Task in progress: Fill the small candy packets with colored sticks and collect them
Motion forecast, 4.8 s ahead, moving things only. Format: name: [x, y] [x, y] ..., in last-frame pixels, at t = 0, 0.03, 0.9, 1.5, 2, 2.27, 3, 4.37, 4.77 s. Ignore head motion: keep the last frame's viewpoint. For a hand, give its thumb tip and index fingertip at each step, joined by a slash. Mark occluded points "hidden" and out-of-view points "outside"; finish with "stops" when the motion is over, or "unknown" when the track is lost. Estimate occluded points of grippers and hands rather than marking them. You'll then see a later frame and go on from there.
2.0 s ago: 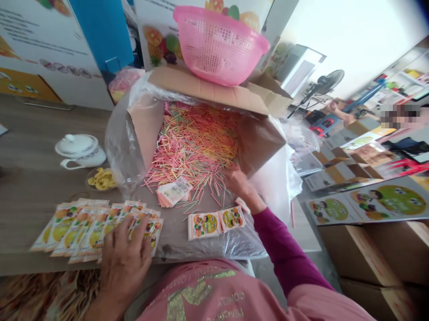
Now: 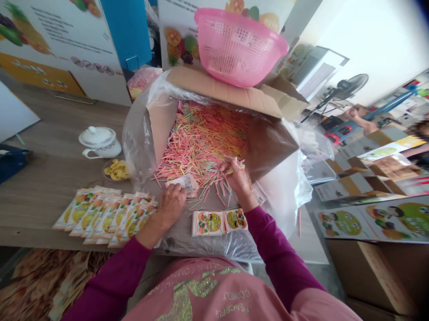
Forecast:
small fruit-print candy packet: [182, 184] [182, 184] [187, 184] [198, 185] [198, 203] [161, 220] [167, 227] [169, 241] [169, 241]
bunch of colored candy sticks: [235, 167] [235, 167] [222, 179] [210, 177] hidden hidden hidden hidden hidden
left hand: [180, 196]/[184, 197] [180, 196]/[184, 197] [180, 190]/[181, 193] [200, 190]/[195, 190] [199, 210]/[199, 205] [157, 225]/[159, 222] [167, 210]/[167, 202] [185, 192]/[186, 192] [191, 192]/[186, 191]
right hand: [235, 157]/[221, 158] [234, 157]/[221, 158] [214, 179]/[210, 178] [205, 170]/[187, 164] [199, 187]/[185, 176] [241, 184]/[237, 179] [246, 174]/[242, 172] [228, 169]/[225, 164] [218, 167]/[217, 161]

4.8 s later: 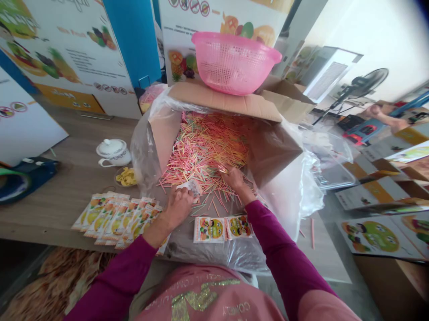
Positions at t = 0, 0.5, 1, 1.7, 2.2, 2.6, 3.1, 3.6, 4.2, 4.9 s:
small fruit-print candy packet: [188, 187] [189, 187] [187, 187] [187, 188] [189, 188] [187, 190] [186, 191] [197, 190] [192, 192] [195, 186]
bunch of colored candy sticks: [223, 169] [227, 166] [234, 176] [235, 175] [236, 173] [223, 174] [216, 181] [221, 181] [219, 180] [205, 179]
left hand: [193, 197]/[189, 197] [193, 198]/[189, 199] [195, 196]/[192, 200] [187, 200]/[189, 201] [183, 197]/[184, 200] [181, 195]/[182, 200] [179, 197]/[181, 202] [204, 198]/[199, 200] [202, 197]/[198, 198] [199, 194]/[199, 190]
right hand: [221, 172]/[220, 167] [221, 168]/[219, 170] [223, 174]/[227, 180] [226, 172]/[220, 177] [229, 166]/[221, 170] [226, 164]/[211, 170] [219, 168]/[200, 174] [225, 165]/[200, 174] [224, 166]/[200, 173] [209, 174]/[200, 164]

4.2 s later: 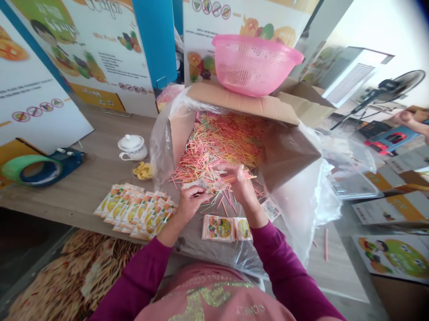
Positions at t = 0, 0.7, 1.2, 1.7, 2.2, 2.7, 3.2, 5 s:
small fruit-print candy packet: [203, 189] [200, 182] [190, 206] [188, 218] [188, 215] [177, 220] stops
bunch of colored candy sticks: [231, 178] [218, 177] hidden hidden hidden hidden hidden hidden
left hand: [213, 195]/[208, 195] [211, 191]/[210, 188] [210, 208]/[211, 209] [177, 222]/[176, 224] [173, 213]/[172, 200] [202, 193]/[205, 193] [200, 193]/[200, 197] [197, 187]/[196, 191]
right hand: [238, 165]/[212, 171] [222, 172]/[214, 162] [210, 202]/[207, 196] [248, 194]/[248, 188] [247, 189]/[244, 189] [233, 188]/[237, 186] unknown

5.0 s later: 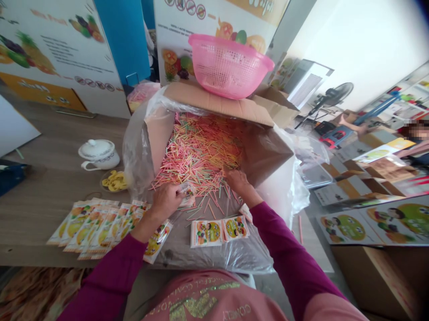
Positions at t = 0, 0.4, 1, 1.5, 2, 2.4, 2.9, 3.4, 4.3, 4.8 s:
small fruit-print candy packet: [186, 190] [182, 190] [183, 191] [189, 188] [209, 188] [204, 192] [159, 232] [163, 245] stops
small fruit-print candy packet: hidden hidden hidden hidden [176, 196] [176, 196] [176, 196] [185, 191] [179, 192] [185, 191]
bunch of colored candy sticks: hidden [226, 174] [224, 182] [239, 173] [218, 182] hidden hidden hidden hidden hidden
bunch of colored candy sticks: hidden hidden hidden hidden hidden hidden hidden hidden [220, 156] [226, 164]
left hand: [182, 193]/[181, 197] [182, 198]/[182, 202] [181, 197]/[180, 201] [187, 191]/[187, 192] [210, 194]/[204, 195] [212, 194]/[207, 193] [155, 235]/[158, 227] [181, 205]/[184, 204] [179, 207]/[186, 207] [182, 201]/[184, 203]
right hand: [228, 179]/[224, 168] [226, 170]/[227, 171] [215, 185]/[221, 191] [230, 166]/[223, 170] [219, 177]/[203, 177] [216, 176]/[204, 163] [210, 198]/[205, 197] [220, 169]/[219, 167] [219, 160]/[218, 158] [217, 161]/[214, 172]

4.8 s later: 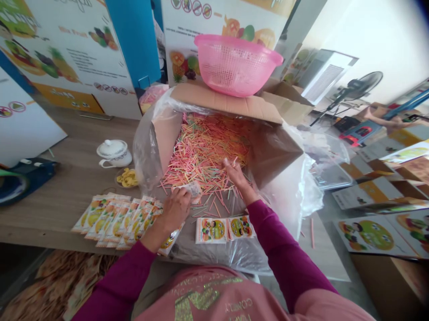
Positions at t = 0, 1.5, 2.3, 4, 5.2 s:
small fruit-print candy packet: [191, 189] [194, 188] [195, 188] [174, 237] [174, 237]
bunch of colored candy sticks: [232, 163] [242, 167] [216, 179] hidden hidden
left hand: [188, 198]/[190, 200] [189, 192]/[192, 195] [199, 195]/[195, 196] [191, 203]/[195, 199] [188, 203]/[190, 202]
right hand: [223, 160]/[220, 170] [233, 157]/[225, 163] [216, 168]/[194, 175] [225, 177]/[221, 174] [219, 181]/[214, 178]

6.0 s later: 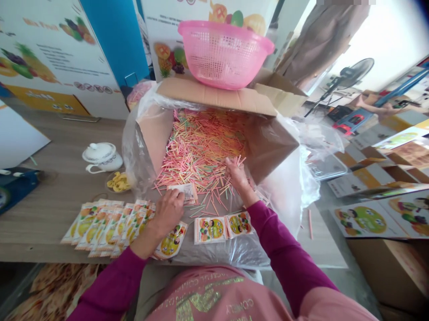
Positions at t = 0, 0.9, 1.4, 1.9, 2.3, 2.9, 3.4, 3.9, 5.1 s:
small fruit-print candy packet: [182, 191] [185, 192] [186, 191] [186, 194] [185, 195] [185, 193] [194, 186] [202, 184] [208, 178]
bunch of colored candy sticks: [237, 161] [229, 170] [225, 175] [229, 172] [233, 169] [227, 175] [226, 171] [231, 162] [216, 174]
left hand: [179, 203]/[183, 202] [178, 192]/[178, 198] [180, 194]/[182, 197] [177, 191]/[179, 195] [178, 195]/[177, 202] [178, 199]/[183, 202] [194, 192]/[189, 195] [209, 190]/[201, 193] [212, 182]/[206, 184]

